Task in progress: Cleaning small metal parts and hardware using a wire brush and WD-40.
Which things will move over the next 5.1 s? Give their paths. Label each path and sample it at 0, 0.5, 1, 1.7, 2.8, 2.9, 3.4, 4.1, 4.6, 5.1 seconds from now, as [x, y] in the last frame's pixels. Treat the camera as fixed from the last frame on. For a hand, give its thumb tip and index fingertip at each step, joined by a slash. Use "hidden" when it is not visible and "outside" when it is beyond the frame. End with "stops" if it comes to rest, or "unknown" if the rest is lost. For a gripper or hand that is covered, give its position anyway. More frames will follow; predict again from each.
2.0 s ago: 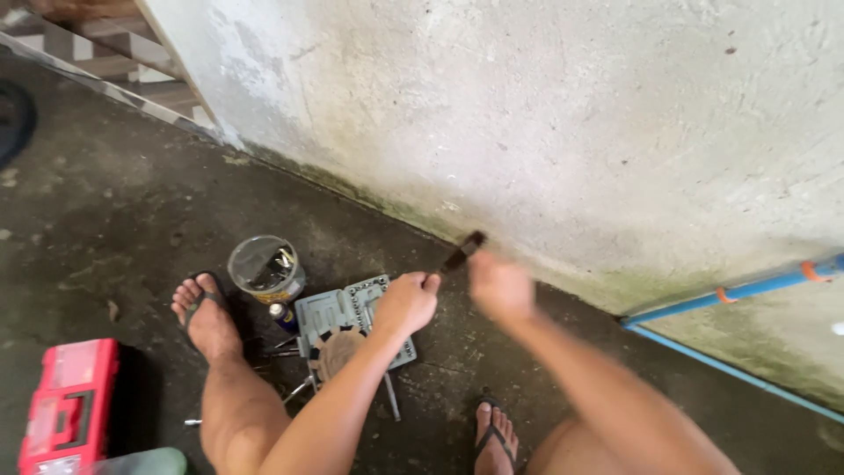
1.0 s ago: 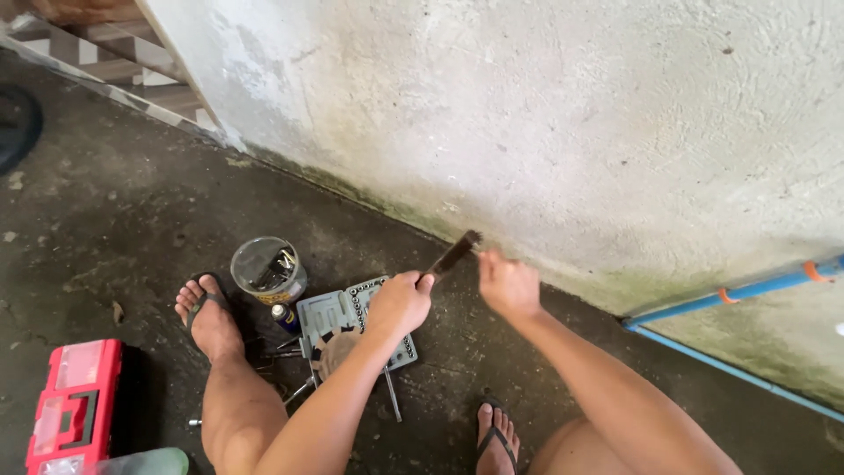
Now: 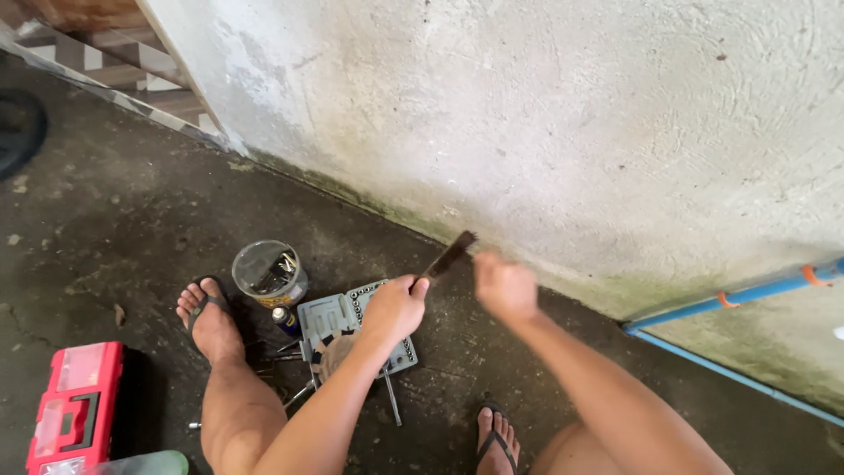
rusty metal socket on a thin shaft: [473, 253] [464, 260] [455, 262] [482, 245] [469, 257] [455, 271] [453, 270] [486, 250] [491, 239] [476, 250]
right hand: [480, 257]/[480, 262] [467, 263]/[467, 272] [465, 274]/[472, 280] [484, 246]/[486, 266] [476, 261]/[476, 275] [460, 275]/[464, 286] [462, 280]/[468, 289] [493, 253]/[493, 270] [496, 246]/[501, 261] [481, 260]/[483, 265]

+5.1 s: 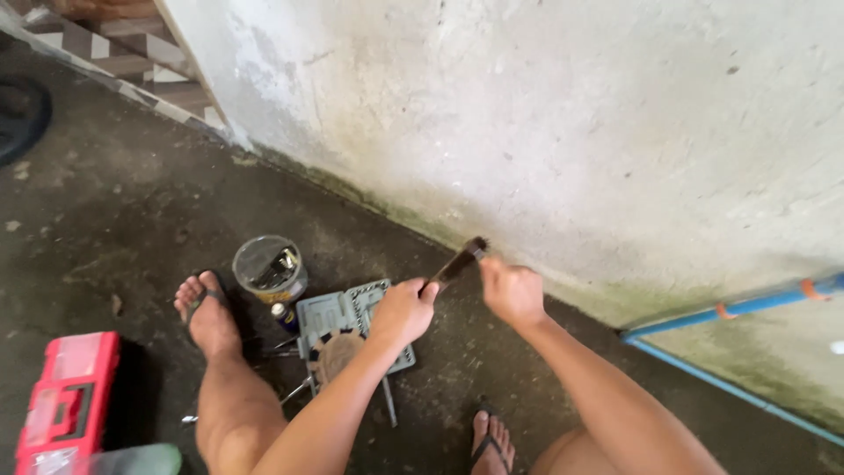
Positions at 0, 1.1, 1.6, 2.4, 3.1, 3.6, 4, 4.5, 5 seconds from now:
wire brush: [454, 268] [452, 247] [456, 248] [456, 249] [453, 257] stops
rusty metal socket on a thin shaft: [481, 253] [526, 244] [522, 246] [518, 244] [486, 237] [476, 251] [466, 266] [466, 261] [486, 250]
left hand: [433, 283]/[426, 291] [429, 276]/[425, 271] [433, 278]/[429, 274] [435, 278]/[431, 273] [434, 280]/[429, 285] stops
right hand: [486, 264]/[487, 268] [541, 250]/[535, 283] [534, 255]/[529, 281] [534, 248]/[518, 272] [490, 243]/[494, 256] [487, 255]/[485, 268] [474, 276]/[481, 286] [478, 270]/[481, 280] [493, 260]/[489, 266]

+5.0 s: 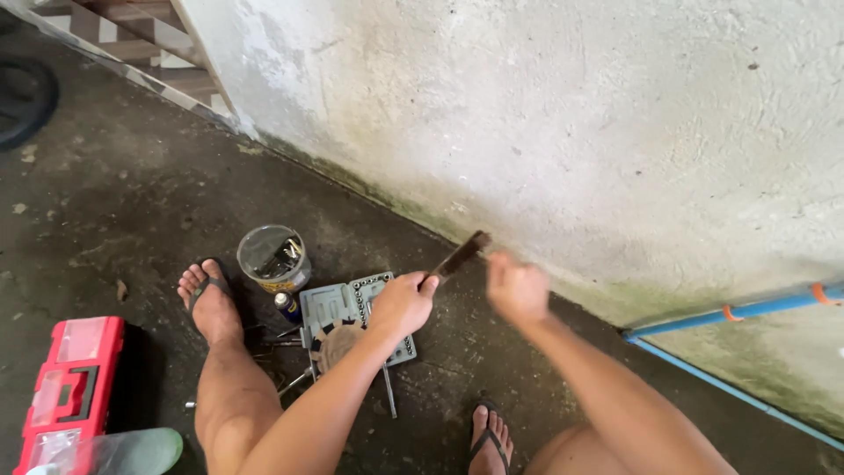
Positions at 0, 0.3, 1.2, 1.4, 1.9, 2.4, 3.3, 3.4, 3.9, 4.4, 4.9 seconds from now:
rusty metal socket on a thin shaft: [488, 247] [472, 262] [476, 254] [454, 269] [456, 269] [469, 263] [486, 253] [506, 237] [472, 262] [454, 269] [453, 268]
right hand: [495, 257]/[490, 263] [478, 270]/[480, 276] [486, 262]/[485, 270] [463, 280]/[469, 289] [464, 280]/[468, 290] [477, 270]/[474, 272] [495, 266]/[498, 285] [511, 246]/[512, 262] [479, 272]/[479, 277] [460, 279]/[471, 292] [460, 276]/[469, 289]

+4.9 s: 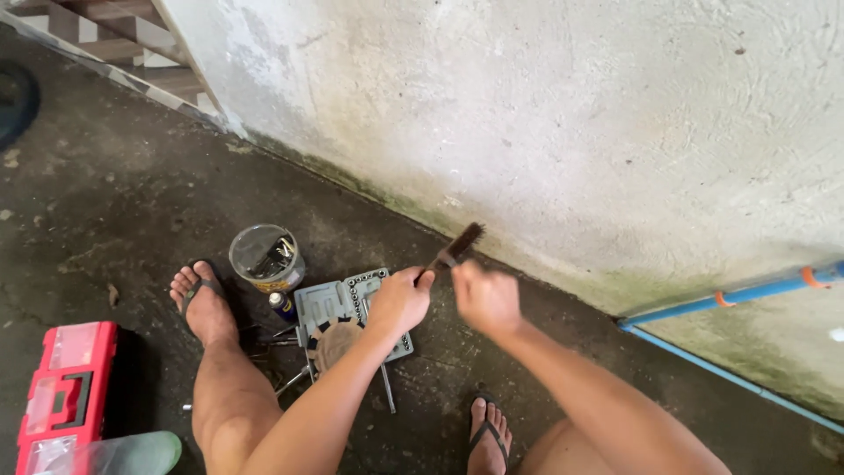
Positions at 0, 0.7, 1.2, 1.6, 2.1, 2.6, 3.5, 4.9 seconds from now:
rusty metal socket on a thin shaft: [451, 263] [491, 230] [481, 241] [466, 258] [482, 238] [487, 233] [470, 249] [553, 235]
right hand: [458, 270]/[467, 283] [496, 238]/[502, 254] [488, 250]/[489, 262] [471, 267]/[479, 279] [488, 250]/[491, 261] [491, 242]/[497, 258] [480, 256]/[483, 272] [567, 246]/[561, 275]

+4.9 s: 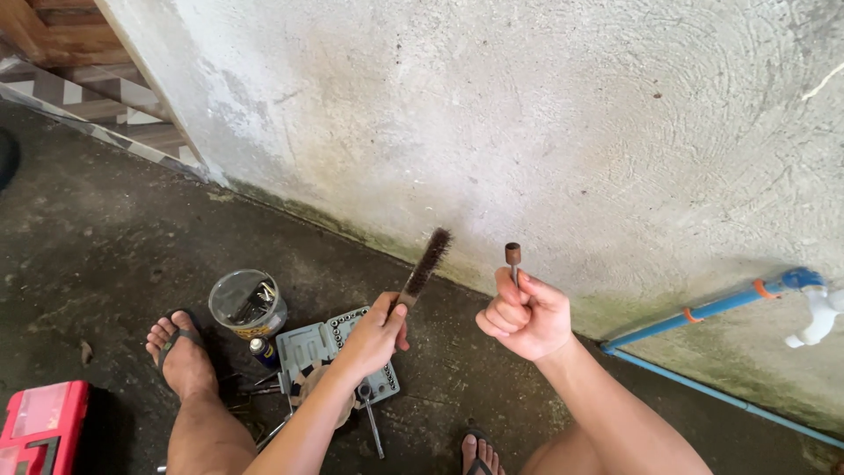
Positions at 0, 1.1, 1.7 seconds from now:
wire brush: [419, 273] [427, 280] [432, 288]
rusty metal socket on a thin shaft: [514, 265] [456, 258] [464, 267]
right hand: [528, 274]/[526, 302] [469, 263]/[467, 277] [470, 273]/[476, 286]

